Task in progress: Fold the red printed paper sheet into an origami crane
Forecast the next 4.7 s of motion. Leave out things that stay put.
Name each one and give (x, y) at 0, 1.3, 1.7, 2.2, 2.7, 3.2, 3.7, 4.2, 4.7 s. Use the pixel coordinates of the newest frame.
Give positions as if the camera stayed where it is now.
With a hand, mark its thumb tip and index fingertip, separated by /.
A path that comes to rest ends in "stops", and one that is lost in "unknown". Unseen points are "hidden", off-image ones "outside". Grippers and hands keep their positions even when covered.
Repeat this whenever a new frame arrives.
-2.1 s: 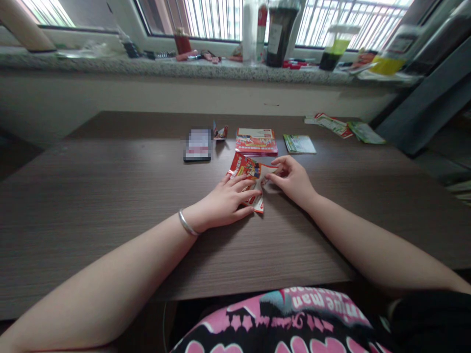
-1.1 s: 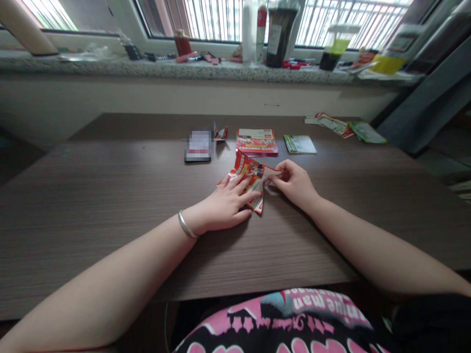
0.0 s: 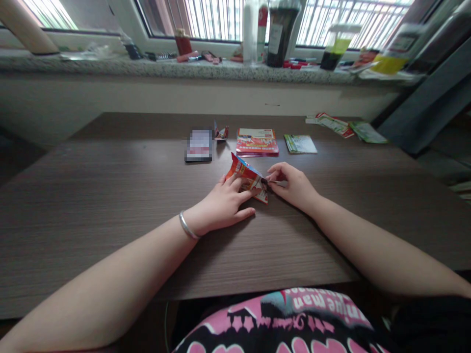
left hand: (255, 211)/(259, 193) (257, 199)/(260, 163) (255, 196)/(255, 156) (256, 193)/(252, 160) (259, 191)/(253, 177) (257, 191)/(254, 181) (257, 189)/(254, 181) (255, 190)/(257, 180) (251, 182)/(251, 169)
right hand: (271, 184)/(269, 175) (269, 185)/(265, 172) (267, 186)/(262, 174) (269, 187)/(266, 176) (265, 187)/(264, 184) (267, 185)/(263, 184) (268, 184)/(264, 183) (269, 183)/(264, 182) (268, 185)/(264, 186)

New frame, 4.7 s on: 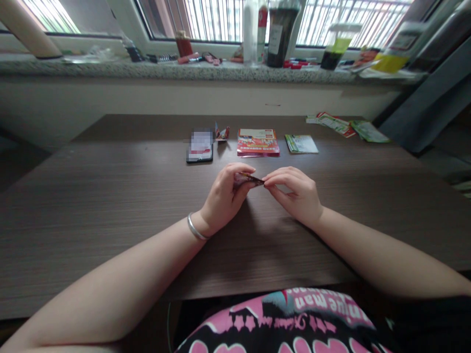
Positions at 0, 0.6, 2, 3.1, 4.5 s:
left hand: (252, 184)/(253, 171) (257, 189)/(258, 180) (257, 184)/(258, 177) (255, 183)/(256, 180) (263, 216)/(270, 200)
right hand: (269, 186)/(265, 188) (269, 183)/(268, 185) (269, 182)/(265, 180) (265, 185)/(267, 183) (272, 177)/(274, 174)

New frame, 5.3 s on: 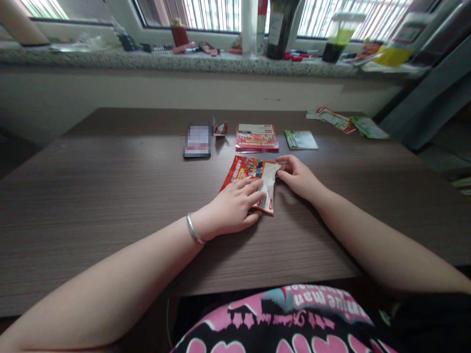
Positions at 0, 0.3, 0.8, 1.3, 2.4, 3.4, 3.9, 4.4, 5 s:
left hand: (260, 214)/(264, 199) (260, 213)/(264, 201) (262, 213)/(268, 197) (262, 214)/(263, 192) (262, 213)/(263, 187) (257, 200)/(250, 160) (259, 191)/(233, 147) (255, 190)/(257, 191) (253, 202)/(254, 183)
right hand: (275, 172)/(275, 162) (273, 179)/(274, 158) (274, 171)/(275, 172) (273, 172)/(276, 176) (268, 172)/(274, 175) (265, 181)/(276, 180) (268, 180)/(271, 181) (270, 176)/(275, 174) (268, 181)/(271, 183)

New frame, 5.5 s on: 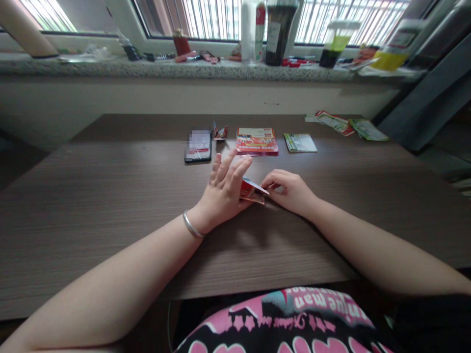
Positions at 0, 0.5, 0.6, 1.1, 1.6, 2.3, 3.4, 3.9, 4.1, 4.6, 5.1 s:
red printed paper sheet: (251, 189) (249, 181) (250, 181) (251, 180) (253, 181) (253, 176) (252, 182) (254, 173) stops
left hand: (259, 199)/(253, 161) (256, 189)/(251, 175) (257, 188)/(251, 179) (255, 185)/(252, 178) (254, 187)/(258, 176) (250, 185)/(243, 180) (254, 186)/(256, 181) (255, 188)/(253, 186) (254, 185)/(250, 184) (252, 185)/(249, 185) (251, 185)/(246, 184)
right hand: (265, 191)/(263, 192) (265, 188)/(262, 179) (263, 190)/(259, 181) (267, 181)/(261, 176) (267, 182)/(259, 178) (268, 180)/(267, 179) (267, 185)/(265, 186) (265, 184)/(265, 182) (268, 182)/(266, 182) (268, 180)/(268, 176) (268, 180)/(267, 178)

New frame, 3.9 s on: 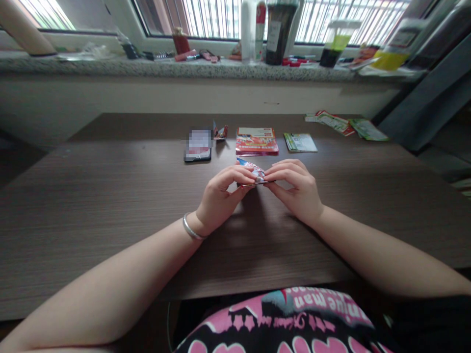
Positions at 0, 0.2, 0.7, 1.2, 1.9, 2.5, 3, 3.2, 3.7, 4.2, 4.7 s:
left hand: (255, 188)/(253, 187) (254, 185)/(250, 184) (252, 185)/(249, 185) (251, 185)/(246, 185) (252, 186)/(245, 186) (259, 192)/(251, 190) (259, 191)/(254, 189) (258, 190)/(252, 190) (257, 192)/(255, 193) (255, 195)/(253, 197) (256, 195)/(251, 198)
right hand: (265, 184)/(265, 182) (268, 182)/(266, 182) (268, 180)/(268, 176) (268, 180)/(267, 178) (271, 179)/(270, 180) (265, 187)/(263, 188) (263, 188)/(264, 188) (263, 188)/(264, 189) (263, 191)/(262, 191) stops

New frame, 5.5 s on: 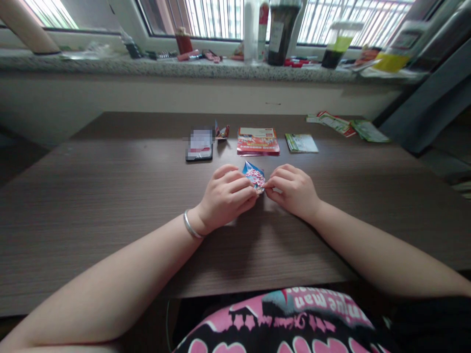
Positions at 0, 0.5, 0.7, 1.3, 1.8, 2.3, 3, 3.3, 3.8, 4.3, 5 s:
left hand: (257, 194)/(253, 198) (253, 189)/(253, 187) (249, 185)/(249, 183) (240, 181)/(247, 186) (245, 186)/(252, 181) (249, 187)/(253, 191) (249, 198)/(260, 189) (253, 200)/(261, 191) (251, 201)/(259, 194) (253, 203)/(261, 195) (254, 206)/(264, 202)
right hand: (266, 188)/(266, 190) (270, 183)/(273, 187) (269, 183)/(271, 186) (272, 179)/(268, 169) (270, 181)/(268, 181) (271, 191)/(264, 192) (267, 193)/(261, 191) (266, 187)/(263, 189) (270, 188)/(266, 188) (267, 184)/(265, 183) (272, 177)/(274, 176)

